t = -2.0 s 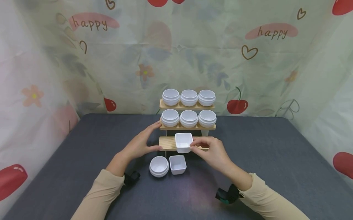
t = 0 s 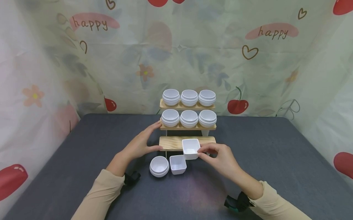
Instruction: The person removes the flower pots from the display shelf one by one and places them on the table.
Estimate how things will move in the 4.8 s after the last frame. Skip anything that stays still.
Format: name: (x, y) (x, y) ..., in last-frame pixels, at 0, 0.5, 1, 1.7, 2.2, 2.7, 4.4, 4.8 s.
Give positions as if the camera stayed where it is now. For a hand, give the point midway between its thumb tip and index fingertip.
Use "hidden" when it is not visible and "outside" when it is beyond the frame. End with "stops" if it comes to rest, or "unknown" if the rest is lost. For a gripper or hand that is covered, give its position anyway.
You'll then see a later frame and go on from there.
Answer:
white square flower pot: (191, 149) (193, 151) (195, 152) (195, 155) (195, 157) (195, 159) (195, 162) (195, 163)
right hand: (197, 152) (199, 153) (200, 155) (201, 157) (201, 159) (200, 161) (200, 164) (200, 165)

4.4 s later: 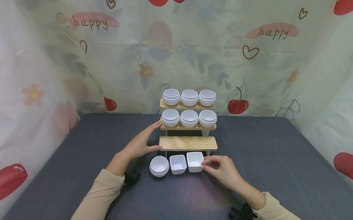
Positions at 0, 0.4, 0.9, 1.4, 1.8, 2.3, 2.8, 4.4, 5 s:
right hand: (200, 164) (200, 165) (200, 165) (200, 166) (200, 166) (201, 166) (201, 165) (211, 133) (213, 123)

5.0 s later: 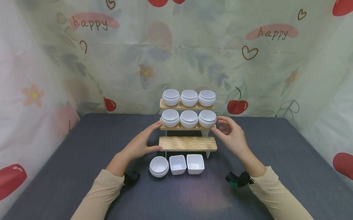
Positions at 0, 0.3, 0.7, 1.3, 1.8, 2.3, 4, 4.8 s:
white round flower pot: (207, 119) (207, 119) (207, 119) (207, 118) (208, 118) (208, 118) (211, 123) (212, 126)

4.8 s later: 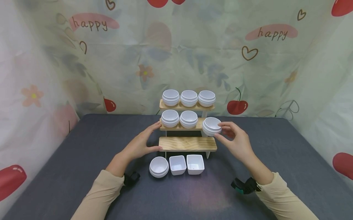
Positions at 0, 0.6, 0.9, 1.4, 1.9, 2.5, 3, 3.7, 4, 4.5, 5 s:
white round flower pot: (212, 126) (212, 129) (213, 130) (212, 132) (213, 134) (214, 137) (215, 139) (215, 145) (215, 147) (215, 150) (214, 153)
right hand: (215, 130) (216, 132) (216, 133) (216, 135) (217, 137) (218, 140) (219, 143) (219, 148) (219, 150) (219, 153) (218, 155)

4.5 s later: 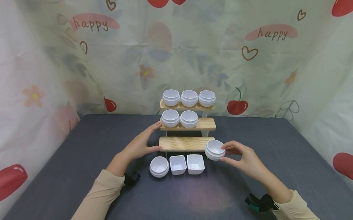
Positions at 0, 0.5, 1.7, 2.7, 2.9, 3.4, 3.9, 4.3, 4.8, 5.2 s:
white round flower pot: (215, 150) (215, 152) (215, 156) (216, 159) (215, 161) (214, 162) stops
right hand: (219, 152) (219, 155) (220, 159) (219, 162) (219, 163) (219, 165) stops

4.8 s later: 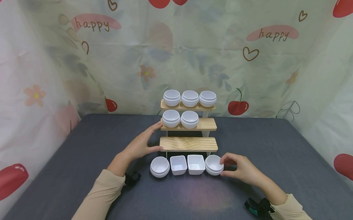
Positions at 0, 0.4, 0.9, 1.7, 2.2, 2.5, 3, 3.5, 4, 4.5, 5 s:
right hand: (218, 167) (218, 167) (218, 165) (218, 157) (210, 138) (204, 128) (197, 123) (194, 122) (193, 122) (194, 122) (196, 122)

